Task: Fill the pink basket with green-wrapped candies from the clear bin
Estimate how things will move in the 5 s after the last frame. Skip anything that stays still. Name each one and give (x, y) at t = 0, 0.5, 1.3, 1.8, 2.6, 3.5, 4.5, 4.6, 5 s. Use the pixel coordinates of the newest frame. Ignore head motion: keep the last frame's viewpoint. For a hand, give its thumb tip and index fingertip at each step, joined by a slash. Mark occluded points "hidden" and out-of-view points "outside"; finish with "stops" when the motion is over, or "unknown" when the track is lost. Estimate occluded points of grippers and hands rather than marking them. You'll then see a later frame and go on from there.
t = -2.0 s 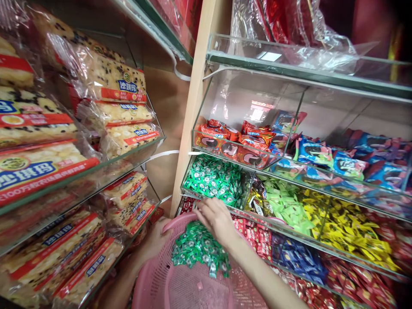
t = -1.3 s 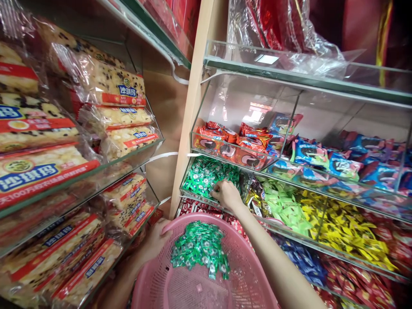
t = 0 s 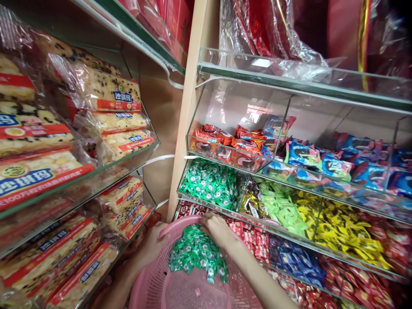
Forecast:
right hand: (202, 226)/(201, 225) (191, 223)/(192, 223) (200, 195)/(201, 197) (216, 232)/(211, 232) (230, 238)/(226, 240) (219, 228)/(218, 231) (219, 232)/(218, 234) stops

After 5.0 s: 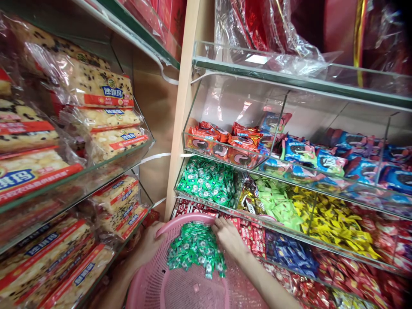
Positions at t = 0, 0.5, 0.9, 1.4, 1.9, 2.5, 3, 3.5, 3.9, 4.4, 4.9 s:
right hand: (216, 229)/(215, 231) (207, 222)/(204, 219) (217, 195)/(216, 194) (220, 191)/(219, 192) (211, 220)/(206, 222) (222, 226)/(218, 229) (224, 230)/(218, 229) (219, 229)/(218, 229) (212, 214)/(210, 216) (224, 196)/(220, 198) (199, 224)/(195, 221)

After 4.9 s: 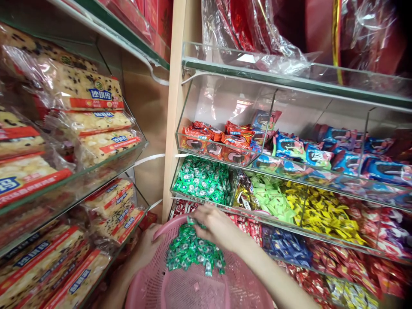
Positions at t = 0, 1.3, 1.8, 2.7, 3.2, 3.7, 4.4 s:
right hand: (196, 224)/(193, 221) (205, 222)/(203, 222) (201, 225)/(202, 222) unknown

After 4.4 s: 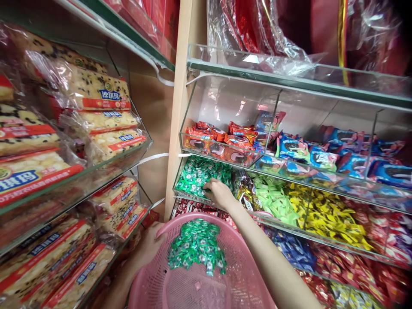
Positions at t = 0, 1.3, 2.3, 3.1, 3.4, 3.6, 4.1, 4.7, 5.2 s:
right hand: (208, 193)/(204, 191) (202, 218)/(200, 218) (189, 227)/(192, 223) (191, 229)/(186, 223) (192, 235)/(185, 228) (194, 235)/(187, 227) (193, 228)/(189, 225) (187, 233)/(184, 222) (197, 189)/(194, 188)

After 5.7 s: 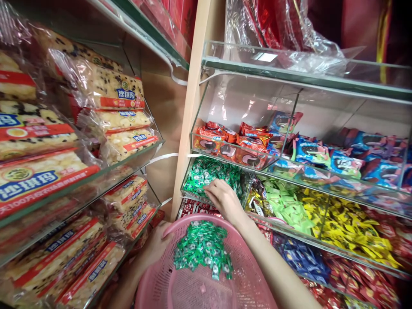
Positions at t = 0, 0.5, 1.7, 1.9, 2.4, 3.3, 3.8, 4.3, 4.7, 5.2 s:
right hand: (206, 193)/(202, 192) (225, 226)/(224, 230) (222, 201)/(215, 196) (218, 200)/(214, 198) (218, 190)/(215, 192) (201, 222)/(202, 226) (196, 209)/(198, 212) (199, 189)/(199, 185) (207, 186)/(205, 187) (219, 230)/(215, 229)

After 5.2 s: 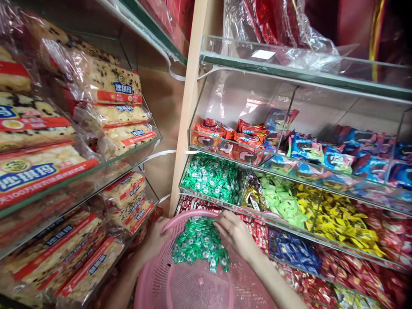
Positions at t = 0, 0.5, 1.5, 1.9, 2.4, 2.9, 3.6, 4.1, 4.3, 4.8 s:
right hand: (216, 224)/(212, 224) (199, 240)/(203, 245) (190, 229)/(191, 230) (195, 184)/(202, 188) (209, 187)/(212, 190) (193, 237)/(195, 242) (193, 242)/(195, 245) (190, 242)/(192, 245) (189, 242)/(192, 244) (210, 184)/(206, 183)

